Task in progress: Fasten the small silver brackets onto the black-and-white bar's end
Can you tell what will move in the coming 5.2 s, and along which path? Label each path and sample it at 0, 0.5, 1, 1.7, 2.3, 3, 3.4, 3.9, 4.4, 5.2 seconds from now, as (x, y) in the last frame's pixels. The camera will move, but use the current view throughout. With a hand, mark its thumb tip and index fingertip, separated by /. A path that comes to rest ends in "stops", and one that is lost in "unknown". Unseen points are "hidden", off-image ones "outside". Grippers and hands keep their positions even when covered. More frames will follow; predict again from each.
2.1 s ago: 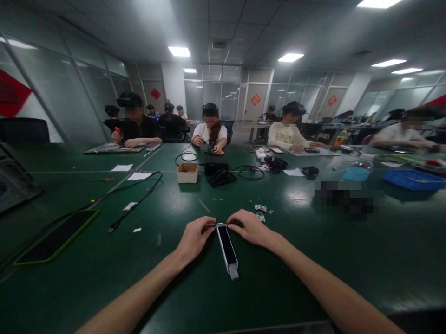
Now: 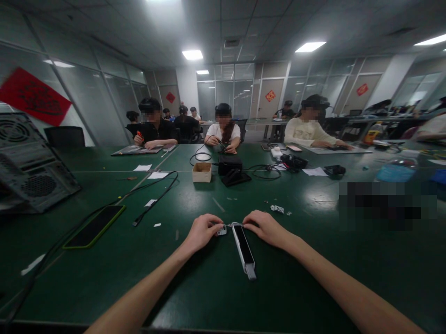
right hand: (245, 226)/(243, 227) (245, 224)/(243, 227) (245, 223)/(243, 223) (374, 199)/(420, 198) (387, 202)/(415, 201) (292, 196)/(288, 191) (244, 219)/(241, 217) (242, 221)/(241, 220) (242, 222)/(241, 221) (253, 214)/(251, 213)

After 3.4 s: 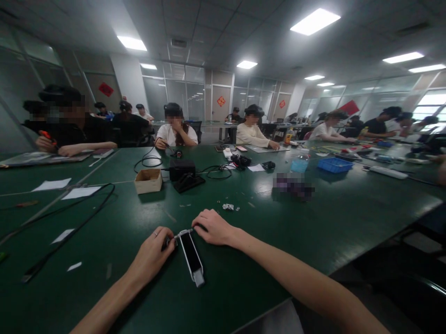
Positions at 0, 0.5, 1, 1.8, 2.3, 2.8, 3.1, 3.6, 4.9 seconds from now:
small silver bracket: (229, 207) (229, 207) (229, 207) (229, 207) (224, 207) (226, 207) (224, 201) (194, 233) (197, 229)
right hand: (196, 228)/(193, 227) (194, 232)/(193, 231) (194, 233)/(193, 231) (205, 221)/(204, 220) (226, 207)/(221, 205) (227, 208)/(225, 205) (226, 205)/(226, 207) (197, 234)/(191, 233) (249, 183)/(248, 178)

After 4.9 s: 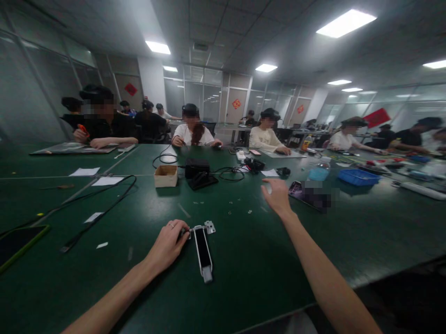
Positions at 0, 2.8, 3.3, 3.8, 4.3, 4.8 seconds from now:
right hand: (264, 186)/(263, 181) (326, 178)/(336, 174) (319, 196)/(330, 197) (317, 196)/(329, 198) (320, 196)/(328, 199) (321, 196)/(329, 200)

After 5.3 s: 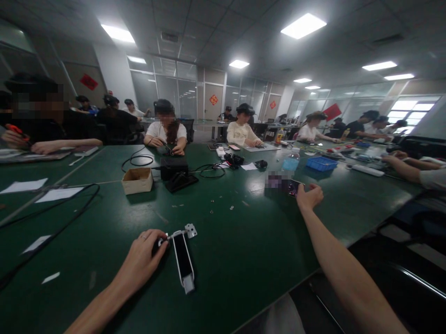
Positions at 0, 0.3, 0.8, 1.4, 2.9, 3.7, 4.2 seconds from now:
right hand: (300, 185)/(308, 184) (274, 182)/(276, 177) (291, 185)/(302, 185) (299, 187)/(307, 186) (214, 205)/(210, 206) (236, 200)/(233, 200) (232, 211)/(227, 210)

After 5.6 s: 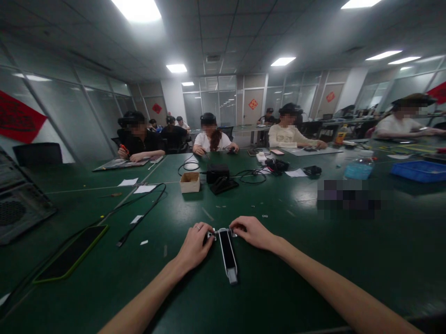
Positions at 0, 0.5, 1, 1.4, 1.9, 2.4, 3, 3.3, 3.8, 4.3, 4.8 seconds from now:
right hand: (235, 231)/(230, 230) (232, 234)/(230, 230) (234, 233)/(230, 230) (239, 225)/(236, 218) (253, 206)/(250, 207) (217, 233)/(218, 230) (220, 231)/(219, 228) (234, 228)/(233, 226) (233, 233)/(232, 233) stops

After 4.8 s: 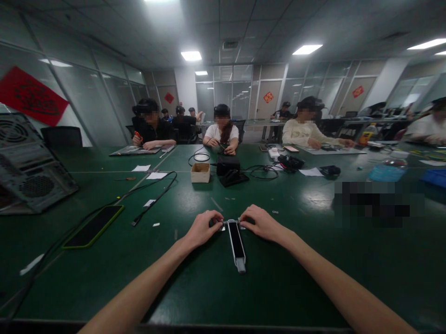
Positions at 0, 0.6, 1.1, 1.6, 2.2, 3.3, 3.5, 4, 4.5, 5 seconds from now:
right hand: (241, 224)/(240, 224) (260, 208)/(258, 208) (271, 210)/(271, 211) (243, 222)/(243, 220) (242, 223)/(241, 222) (242, 223)/(241, 222) (242, 224)/(241, 221) (242, 224)/(241, 222) (242, 223)/(240, 223) (243, 220)/(241, 223)

